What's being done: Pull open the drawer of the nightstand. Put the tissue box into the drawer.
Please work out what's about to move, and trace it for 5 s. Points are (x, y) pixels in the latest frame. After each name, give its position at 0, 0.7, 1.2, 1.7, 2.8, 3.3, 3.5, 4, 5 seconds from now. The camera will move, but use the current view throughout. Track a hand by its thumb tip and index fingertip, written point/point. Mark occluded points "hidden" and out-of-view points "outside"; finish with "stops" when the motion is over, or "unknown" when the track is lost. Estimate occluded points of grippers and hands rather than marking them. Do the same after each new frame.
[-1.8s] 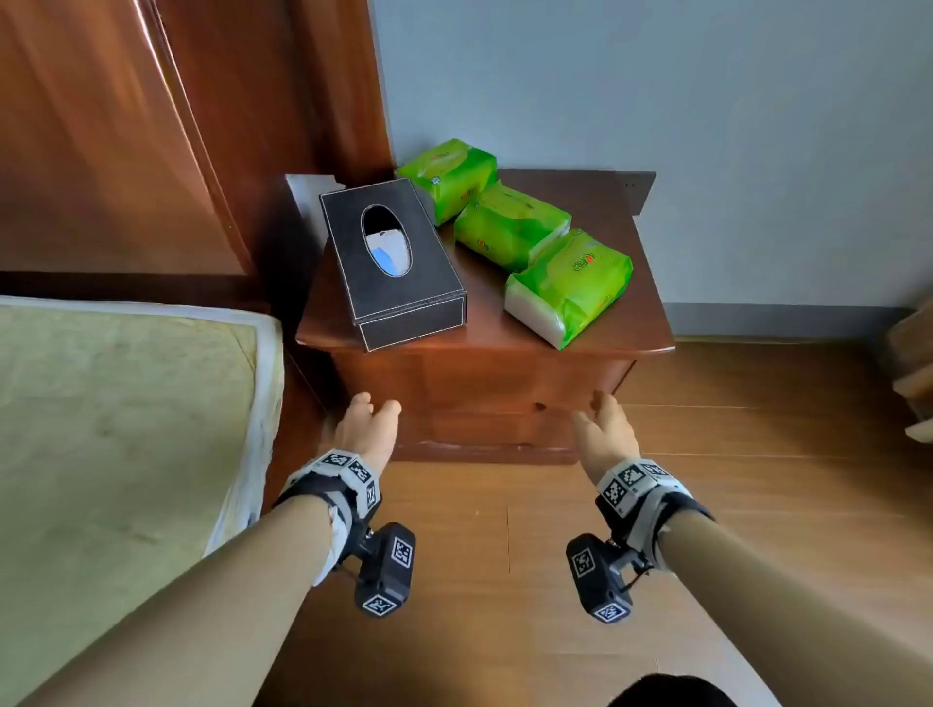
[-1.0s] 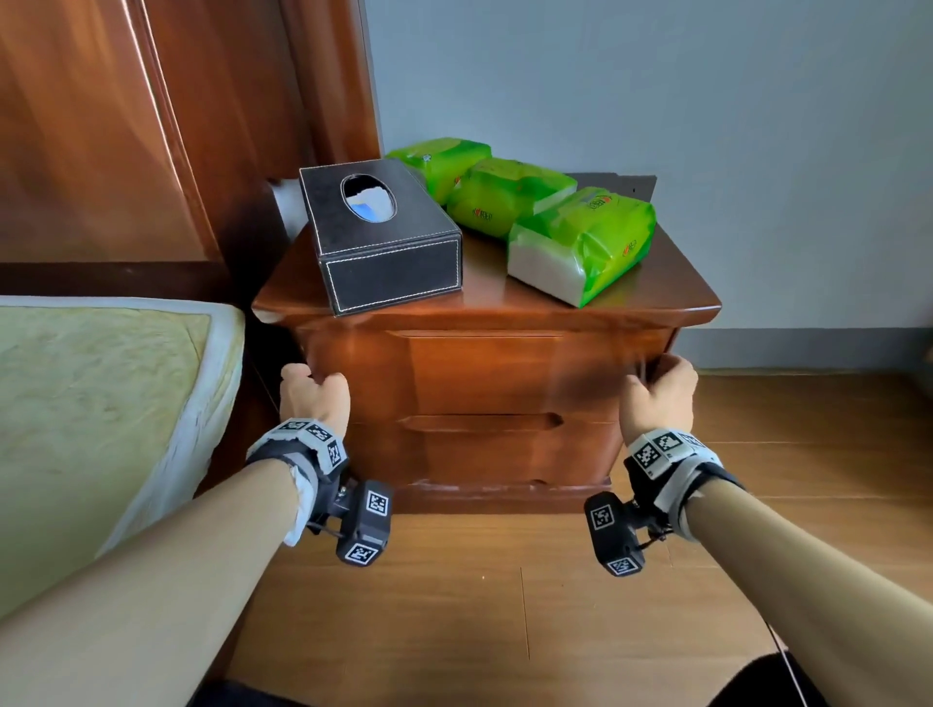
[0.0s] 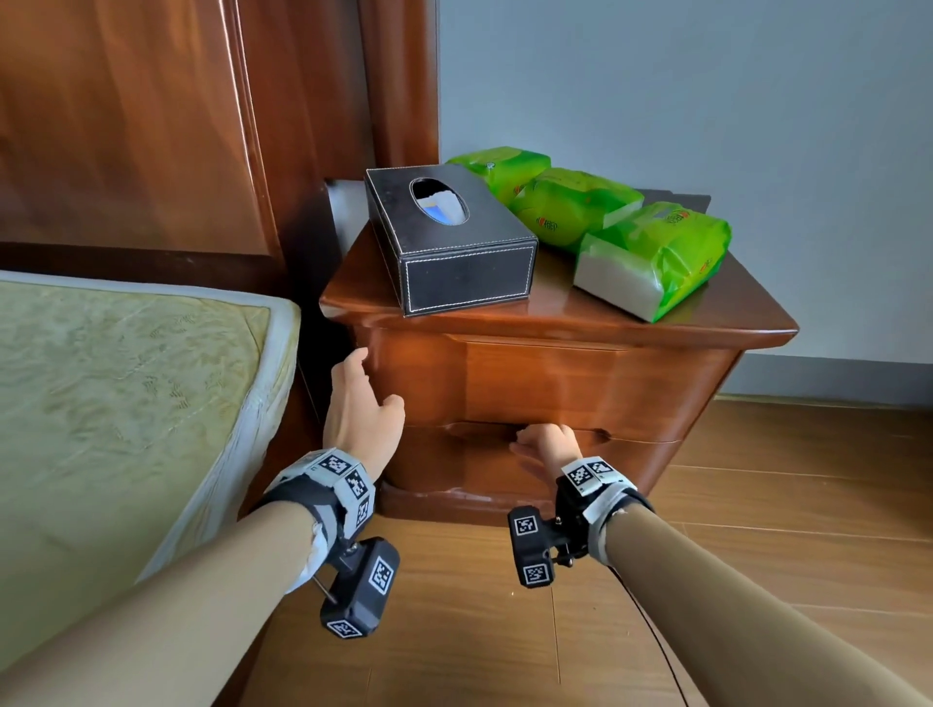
wooden nightstand drawer: (536, 386) (548, 415) (532, 422) (535, 413) (524, 467) (530, 466) (530, 493) (531, 499) (586, 425)
left hand: (388, 394)/(362, 345) (379, 377)/(385, 342) (430, 385)/(438, 370) (455, 389)/(426, 373) (424, 479)/(402, 447) (443, 501)/(447, 464) (437, 527)/(449, 471) (461, 547)/(453, 479) (591, 181)/(598, 182)
right hand: (521, 442)/(524, 437) (526, 488)/(525, 486) (567, 424)/(552, 426) (605, 414)/(607, 362) (605, 503)/(620, 451) (606, 521)/(603, 483) (610, 552)/(610, 515) (579, 556)/(587, 507) (665, 274)/(663, 256)

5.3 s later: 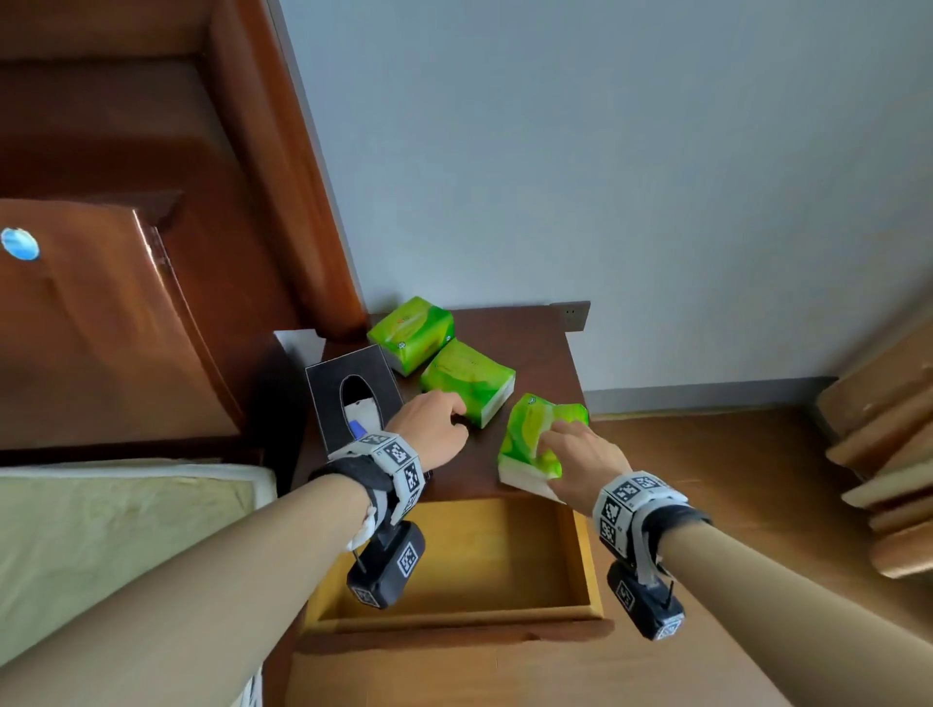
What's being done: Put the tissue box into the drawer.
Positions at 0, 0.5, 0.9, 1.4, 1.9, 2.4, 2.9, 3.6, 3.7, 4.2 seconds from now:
green tissue pack: (539, 443) (540, 427) (548, 427) (563, 487) (543, 555) (514, 550) (520, 552) (520, 568) stops
green tissue pack: (469, 380) (466, 371) (471, 381) (475, 468) (457, 551) (442, 554) (441, 560) (479, 523) (497, 520) (494, 522)
left hand: (456, 427)/(464, 411) (479, 400)/(481, 374) (500, 410)/(484, 402) (470, 486)/(456, 492) (453, 560)/(445, 563) (435, 577)/(428, 583) (449, 570)/(431, 573) (452, 530)/(464, 541) (460, 532)/(485, 539) (468, 543)/(474, 511)
right hand: (554, 476)/(538, 460) (551, 462)/(545, 453) (541, 463)/(538, 454) (567, 523)/(573, 524) (552, 580)/(547, 575) (556, 574)/(536, 571) (515, 560)/(514, 555) (532, 583)/(520, 578) (536, 586)/(522, 579) (546, 566)/(532, 564)

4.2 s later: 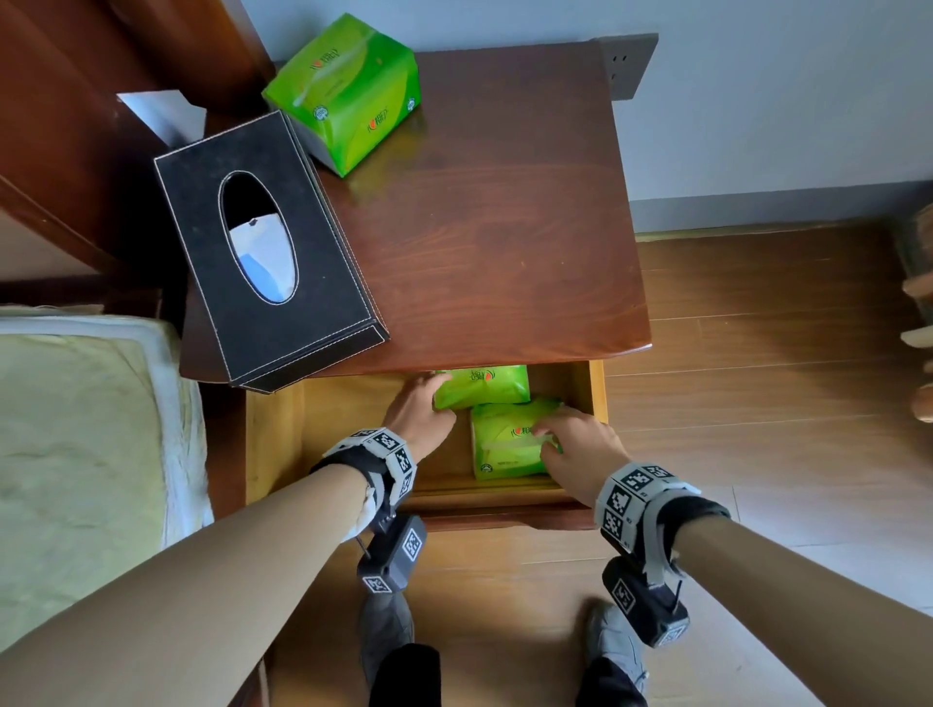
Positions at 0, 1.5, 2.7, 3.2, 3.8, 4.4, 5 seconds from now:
green tissue pack: (483, 386) (513, 381) stops
green tissue pack: (344, 92) (344, 92) (383, 93) (442, 94) (464, 322) (434, 445) (435, 416)
left hand: (447, 415)/(456, 372) (489, 378)/(506, 387) (349, 77)/(339, 87) (419, 78)/(389, 81) (435, 330)/(383, 300) (425, 458)/(391, 441) (417, 426)/(391, 397)
right hand: (548, 443)/(530, 436) (612, 378)/(589, 360) (415, 85)/(430, 81) (506, 114)/(474, 96) (592, 362)/(548, 331) (549, 455)/(532, 408) (526, 447)/(527, 395)

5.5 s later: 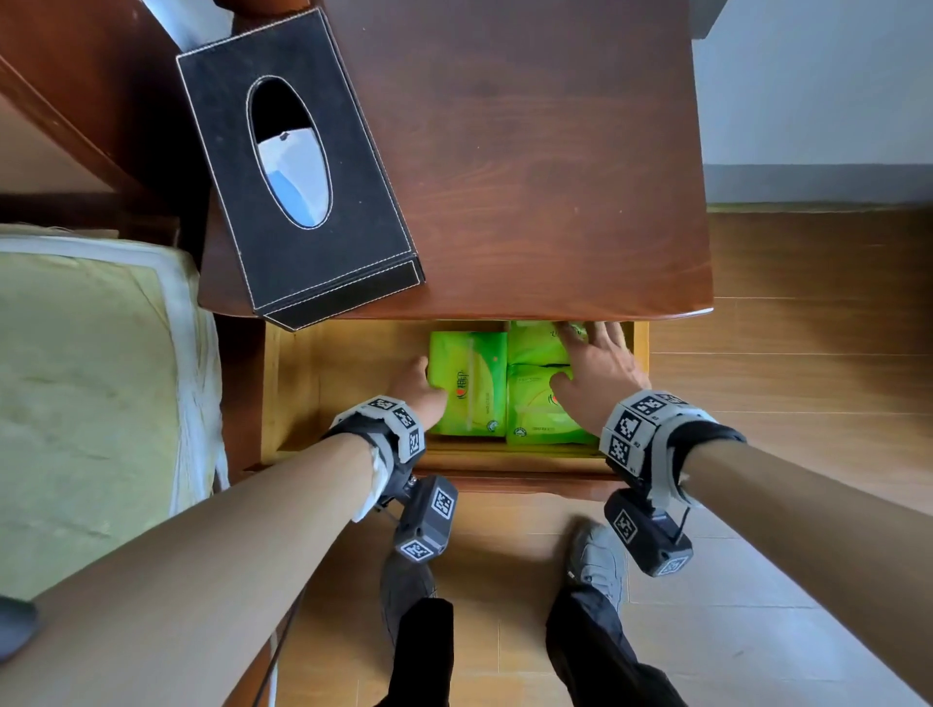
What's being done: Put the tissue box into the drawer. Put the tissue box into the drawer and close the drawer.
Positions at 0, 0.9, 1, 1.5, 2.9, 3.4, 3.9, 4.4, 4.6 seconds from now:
black leather tissue box: (297, 168) (297, 168) (297, 168) (252, 152) (170, 641) (265, 417) (281, 389) (284, 377) (299, 376)
green tissue pack: (468, 382) (447, 381) stops
left hand: (438, 390)/(423, 353) (380, 381)/(401, 367) (321, 371)/(345, 370) (219, 236)/(229, 222) (175, 608)/(201, 540) (267, 423)/(270, 391) (333, 395)/(342, 370) (360, 416)/(346, 391) (361, 420)/(350, 398)
right hand: (560, 375)/(560, 322) (543, 364)/(532, 331) (530, 344)/(514, 314) (370, 248)/(368, 240) (318, 576)/(389, 485) (374, 410)/(421, 385) (385, 393)/(416, 373) (433, 416)/(447, 389) (458, 432)/(466, 406)

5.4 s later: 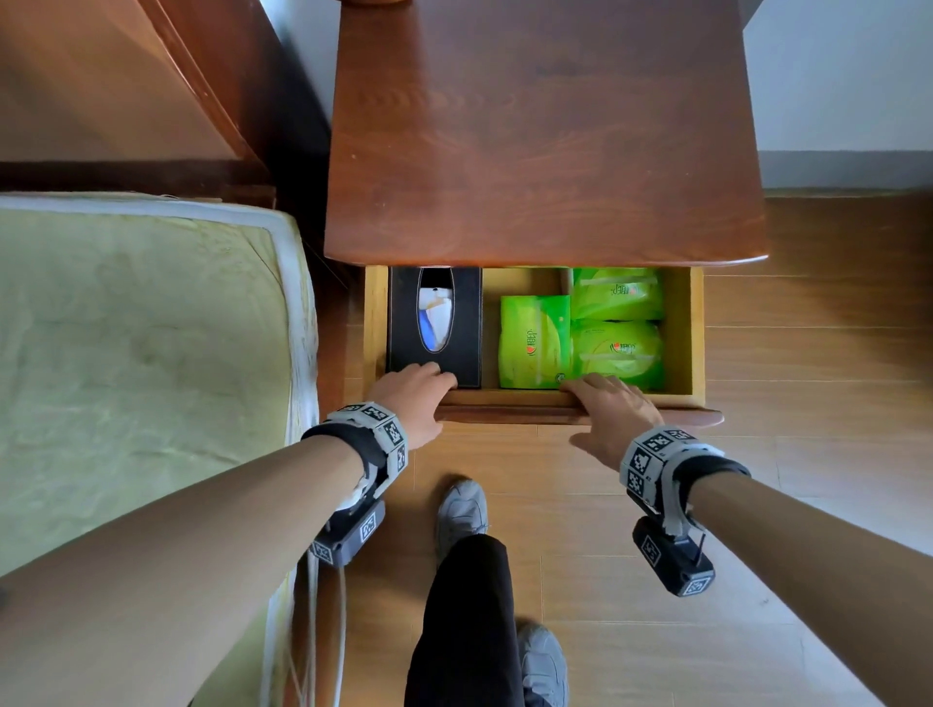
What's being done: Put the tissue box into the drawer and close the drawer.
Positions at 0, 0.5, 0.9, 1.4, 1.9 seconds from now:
wooden nightstand drawer: (525, 402) (526, 385) (529, 327) (535, 329) (524, 291)
left hand: (440, 418)/(455, 385) (423, 389)/(441, 384) (429, 339)/(445, 322) (447, 365)/(463, 329) (439, 321)/(444, 270)
right hand: (569, 437)/(563, 383) (595, 401)/(581, 387) (591, 350)/(584, 315) (612, 357)/(600, 354) (600, 324)/(603, 296)

